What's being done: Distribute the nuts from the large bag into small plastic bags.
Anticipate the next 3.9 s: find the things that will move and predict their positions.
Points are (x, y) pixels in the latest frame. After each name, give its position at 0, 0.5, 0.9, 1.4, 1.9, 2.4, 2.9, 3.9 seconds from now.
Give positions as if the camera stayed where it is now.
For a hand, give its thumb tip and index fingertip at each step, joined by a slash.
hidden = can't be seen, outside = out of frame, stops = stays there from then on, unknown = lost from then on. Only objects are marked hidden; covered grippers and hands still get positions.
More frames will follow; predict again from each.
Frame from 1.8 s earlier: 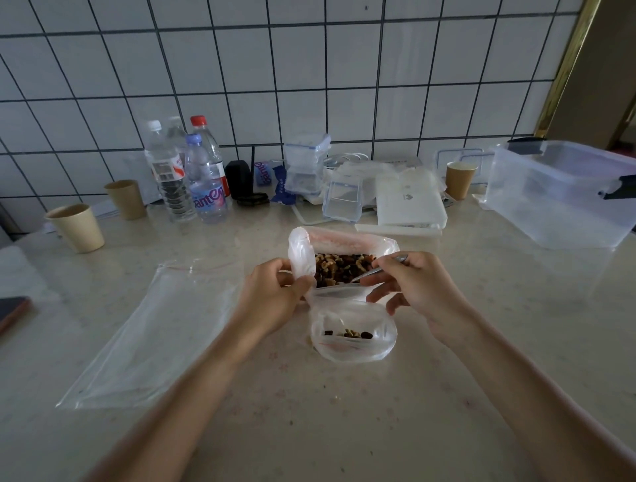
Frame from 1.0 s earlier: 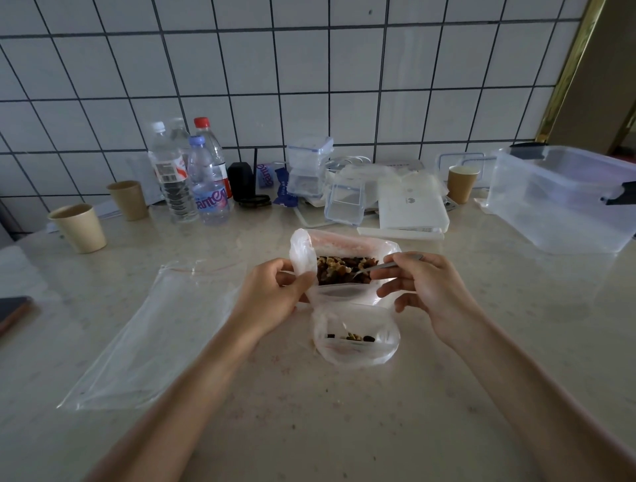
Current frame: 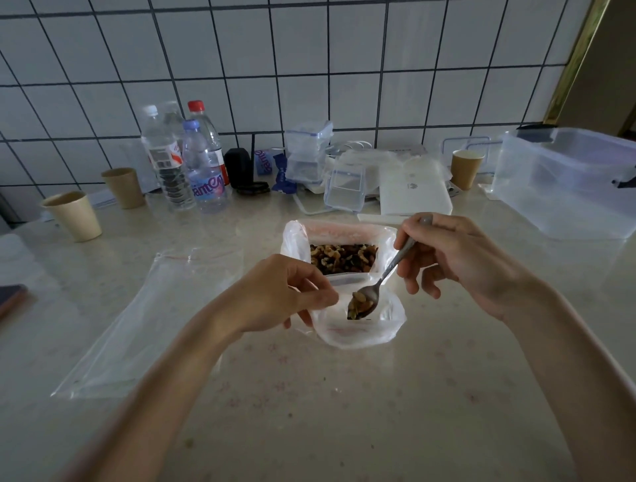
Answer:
metal spoon: (389, 268) (390, 251) (392, 241) (390, 249) (376, 257) (367, 259) (370, 253) (395, 270)
left hand: (338, 294)/(334, 295) (331, 293)/(327, 296) (300, 243)/(278, 257) (305, 259)/(297, 269) (310, 255)/(306, 262) (306, 252)/(309, 257) (302, 251)/(304, 253) (334, 290)/(334, 293)
right hand: (406, 225)/(398, 250) (414, 209)/(406, 234) (424, 216)/(408, 233) (405, 226)/(391, 246) (391, 246)/(373, 258) (391, 249)/(371, 257) (397, 244)/(377, 251) (395, 223)/(394, 261)

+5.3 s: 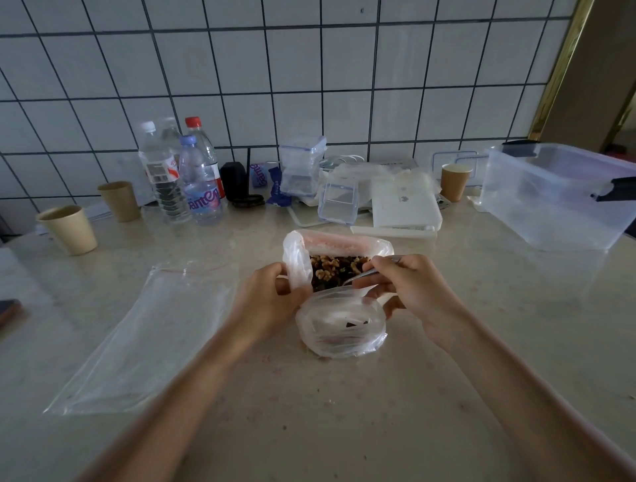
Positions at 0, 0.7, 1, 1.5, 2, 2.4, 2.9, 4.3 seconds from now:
metal spoon: (370, 272) (369, 264) (375, 253) (370, 276) (369, 262) (383, 255) (362, 268) (386, 249)
left hand: (311, 284)/(302, 282) (306, 273)/(298, 279) (312, 285)/(289, 319) (322, 304)/(320, 308) (315, 302)/(313, 307) (292, 252)/(269, 264) (296, 264)/(293, 263) (290, 253)/(281, 245)
right hand: (377, 259)/(364, 275) (395, 251)/(377, 262) (405, 238)/(386, 250) (385, 236)/(375, 265) (394, 225)/(379, 252) (407, 231)/(392, 248) (377, 247)/(364, 265) (420, 223)/(396, 241)

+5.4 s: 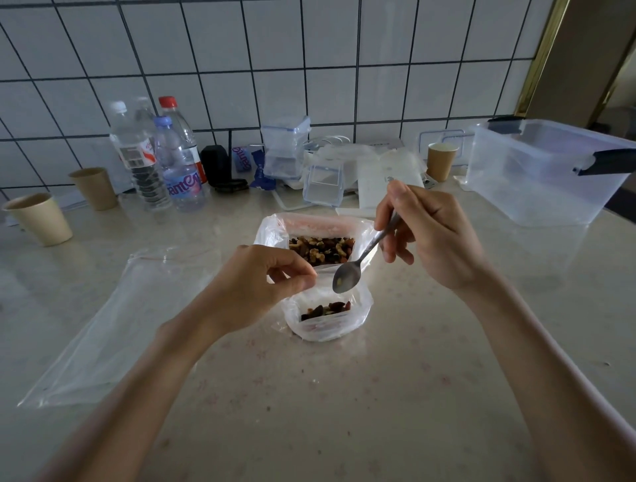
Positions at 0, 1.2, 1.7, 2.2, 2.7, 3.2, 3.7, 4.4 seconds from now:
metal spoon: (369, 249) (353, 251) (347, 251) (363, 232) (355, 256) (344, 262) (371, 234) (349, 250)
left hand: (311, 282)/(315, 281) (293, 262)/(271, 234) (292, 260)/(271, 231) (282, 248)/(262, 251) (309, 282)/(308, 284) (297, 288)/(297, 289) (276, 242)/(253, 265) (277, 255)/(276, 255)
right hand: (394, 183)/(378, 229) (372, 223)/(356, 247) (367, 232)/(348, 250) (398, 205)/(375, 225) (375, 197)/(364, 237) (362, 201)/(351, 244) (413, 194)/(391, 221) (363, 232)/(349, 248)

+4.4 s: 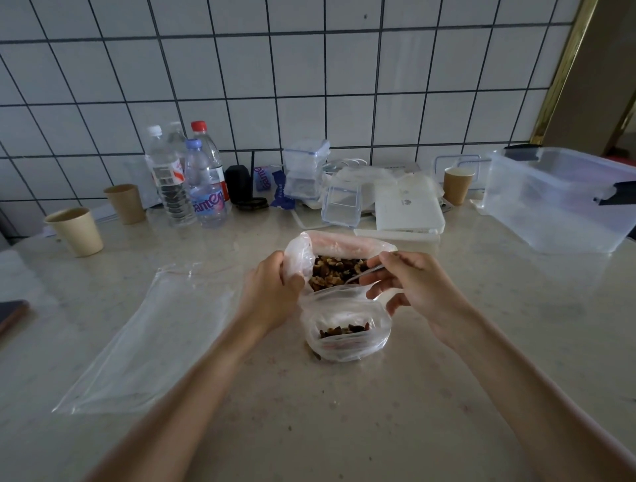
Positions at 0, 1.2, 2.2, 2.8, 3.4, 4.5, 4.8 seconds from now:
metal spoon: (369, 271) (378, 256) (393, 296) (382, 273) (375, 270) (379, 261) (385, 258)
left hand: (298, 274)/(297, 274) (299, 255)/(274, 255) (328, 305)/(334, 309) (316, 275)/(299, 289) (307, 293)/(293, 282) (304, 272)/(296, 271) (313, 287)/(294, 313)
right hand: (383, 255)/(369, 269) (413, 240)/(390, 252) (383, 237)/(392, 277) (415, 216)/(399, 250) (390, 245)/(379, 267) (406, 249)/(386, 259) (415, 235)/(394, 252)

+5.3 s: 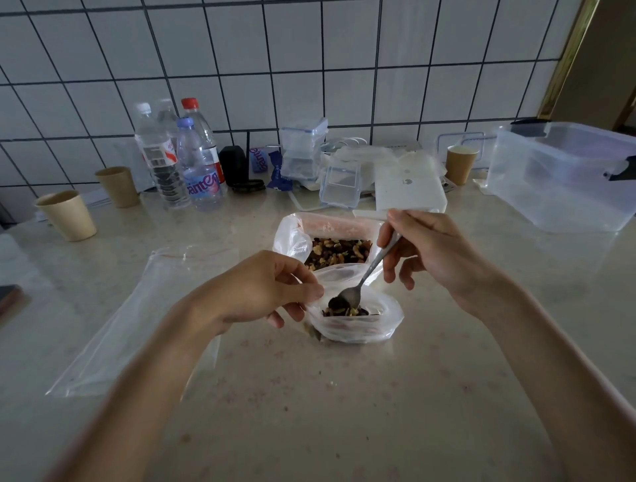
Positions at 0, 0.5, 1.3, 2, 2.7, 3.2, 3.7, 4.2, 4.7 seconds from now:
metal spoon: (373, 266) (363, 260) (370, 252) (358, 255) (369, 241) (386, 253) (390, 263) (380, 250) (385, 239)
small plastic bag with rolled rim: (353, 311) (345, 310) (345, 314) (345, 314) (345, 314) (347, 315) (343, 311) stops
left hand: (322, 289)/(320, 294) (311, 289)/(310, 294) (307, 242)/(289, 246) (294, 263)/(298, 243) (291, 239)/(281, 235) (318, 283)/(308, 299) (311, 292)/(318, 303) (305, 283)/(301, 296) (298, 244)/(277, 249)
right hand: (392, 212)/(382, 247) (390, 206)/(378, 240) (393, 223)/(381, 243) (369, 246)/(357, 253) (398, 231)/(378, 239) (409, 215)/(399, 235) (388, 211)/(395, 244) (410, 200)/(401, 228) (412, 209)/(398, 231)

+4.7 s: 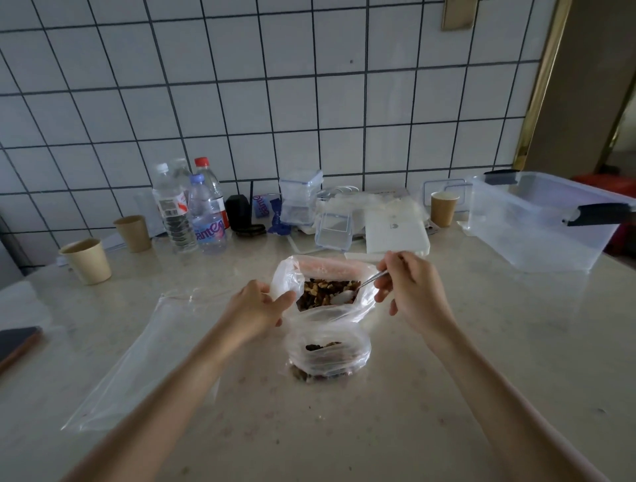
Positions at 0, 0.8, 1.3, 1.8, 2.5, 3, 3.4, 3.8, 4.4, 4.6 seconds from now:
metal spoon: (369, 281) (356, 293) (355, 292) (356, 292) (360, 289) (340, 307) (347, 292) (363, 281) (364, 288) (357, 291)
left hand: (293, 287)/(274, 291) (294, 291)/(299, 288) (297, 288)/(299, 285) (299, 279)/(297, 282) (294, 324)/(288, 344) (294, 328)/(296, 337) (289, 320)/(289, 332) (297, 280)/(270, 281) (294, 300)/(292, 292) (301, 305)/(296, 290)
right hand: (391, 255)/(380, 274) (369, 282)/(358, 291) (375, 281)/(361, 289) (378, 284)/(360, 290) (387, 259)/(373, 275) (357, 278)/(343, 292) (377, 256)/(365, 275) (388, 259)/(375, 274) (371, 268)/(368, 285) (364, 276)/(358, 291)

